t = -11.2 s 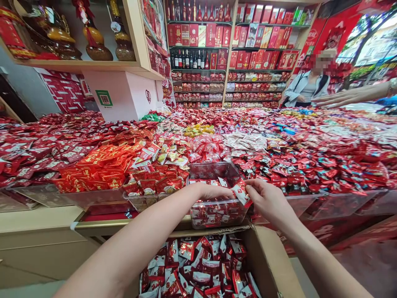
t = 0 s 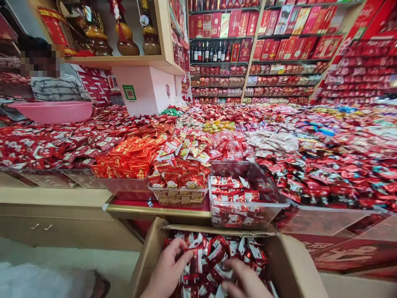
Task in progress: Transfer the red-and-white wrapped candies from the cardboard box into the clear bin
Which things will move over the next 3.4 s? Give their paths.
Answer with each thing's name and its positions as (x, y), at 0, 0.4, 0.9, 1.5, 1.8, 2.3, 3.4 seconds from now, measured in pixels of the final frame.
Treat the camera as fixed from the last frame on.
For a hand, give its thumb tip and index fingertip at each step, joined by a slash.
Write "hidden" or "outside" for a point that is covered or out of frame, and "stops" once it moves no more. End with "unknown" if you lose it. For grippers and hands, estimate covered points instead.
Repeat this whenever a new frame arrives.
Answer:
small stack of red-and-white wrapped candies: (196, 258) (217, 254) (224, 249) (231, 245) (232, 249) (229, 247) hidden
left hand: (192, 250)/(189, 256) (214, 252)/(205, 250) (213, 240)/(221, 244) (231, 253)/(227, 235) (237, 252)/(239, 248) (232, 248)/(234, 240) (209, 259)/(210, 263)

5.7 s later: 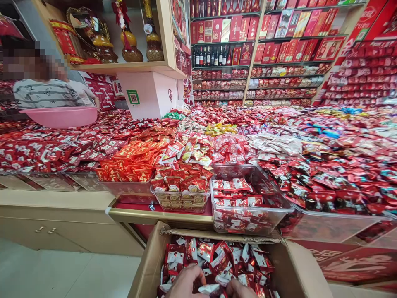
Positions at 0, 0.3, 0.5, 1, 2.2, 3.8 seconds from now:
red-and-white wrapped candy: hidden (228, 273) (231, 253) (233, 253) (232, 254) hidden
red-and-white wrapped candy: (210, 290) (197, 261) (213, 256) hidden (228, 283) (216, 277)
left hand: outside/(205, 289) (199, 262)/(196, 251) (211, 246)/(215, 240) (227, 248)/(231, 241) (221, 252)/(237, 271) (213, 269)/(215, 258)

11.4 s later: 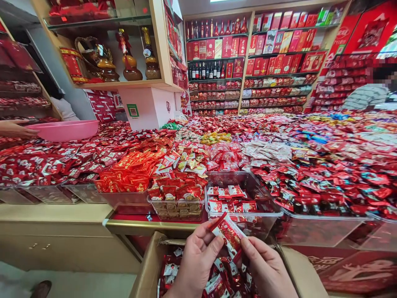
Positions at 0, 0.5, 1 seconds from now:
red-and-white wrapped candy: (229, 235) (219, 241) (222, 249)
left hand: (223, 236)/(222, 220) (217, 234)/(208, 212) (225, 250)/(221, 226)
right hand: (243, 243)/(236, 251) (241, 260)/(229, 247) (236, 258)/(234, 256)

